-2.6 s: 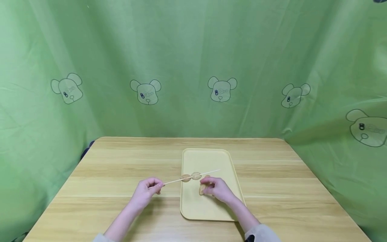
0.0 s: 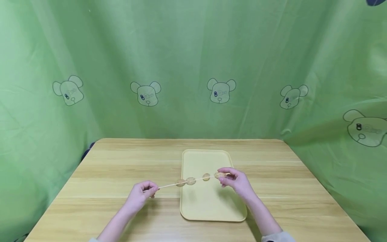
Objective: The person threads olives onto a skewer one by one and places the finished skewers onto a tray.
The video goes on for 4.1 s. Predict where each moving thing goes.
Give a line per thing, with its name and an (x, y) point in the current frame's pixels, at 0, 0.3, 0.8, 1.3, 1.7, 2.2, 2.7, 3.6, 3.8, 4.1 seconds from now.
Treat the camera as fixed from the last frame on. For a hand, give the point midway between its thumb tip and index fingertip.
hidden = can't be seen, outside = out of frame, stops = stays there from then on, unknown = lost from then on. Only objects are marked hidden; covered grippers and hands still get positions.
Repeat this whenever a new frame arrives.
yellow-brown olive: (219, 175) (219, 177) (218, 178) (216, 178) (216, 178) (214, 179) (216, 177) (213, 178) stops
right hand: (227, 174) (227, 176) (227, 177) (225, 178) (224, 177) (222, 178) (225, 178) (223, 178) stops

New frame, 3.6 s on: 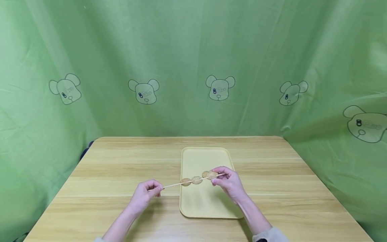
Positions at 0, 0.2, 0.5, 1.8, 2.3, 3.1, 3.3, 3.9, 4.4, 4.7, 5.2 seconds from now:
wooden skewer with olives: (184, 182) (185, 182) (185, 182) (184, 180) (177, 178) stops
yellow-brown olive: (212, 175) (212, 175) (210, 176) (207, 174) (199, 171) (196, 173) (196, 172) (198, 176) stops
yellow-brown olive: (206, 175) (206, 175) (206, 175) (206, 175) (206, 175) (205, 175) (204, 174) (206, 177) (212, 172) (219, 170) (222, 172)
left hand: (173, 188) (173, 188) (173, 187) (173, 185) (166, 184) stops
right hand: (222, 176) (221, 176) (220, 177) (225, 170) (221, 167) (214, 171) (213, 173) (213, 174) (221, 171) (228, 169) (231, 171)

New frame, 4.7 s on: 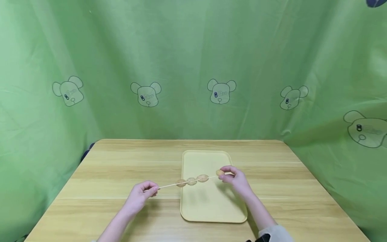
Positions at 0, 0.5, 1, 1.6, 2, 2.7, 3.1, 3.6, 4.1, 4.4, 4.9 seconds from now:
yellow-brown olive: (220, 173) (223, 175) (222, 178) (220, 180) (220, 180) (220, 181) (219, 180) (218, 180) (216, 180) (216, 180) (220, 175)
left hand: (169, 188) (167, 187) (165, 188) (164, 189) (165, 190) (166, 190) (167, 188) (169, 189) (168, 189) (169, 190) (175, 194)
right hand: (229, 172) (232, 174) (230, 178) (228, 179) (228, 180) (228, 180) (228, 180) (227, 180) (225, 180) (224, 180) (228, 176)

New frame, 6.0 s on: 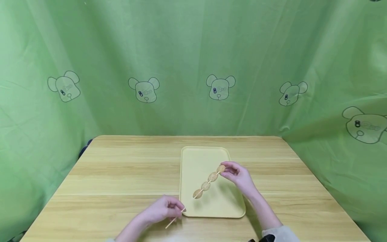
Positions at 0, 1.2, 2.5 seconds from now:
wooden skewer with olives: (197, 196) (192, 178) (204, 180)
yellow-brown olive: (213, 177) (202, 160) (204, 163)
yellow-brown olive: (221, 169) (206, 152) (205, 156)
left hand: (193, 212) (197, 193) (214, 191)
right hand: (230, 168) (242, 178) (251, 199)

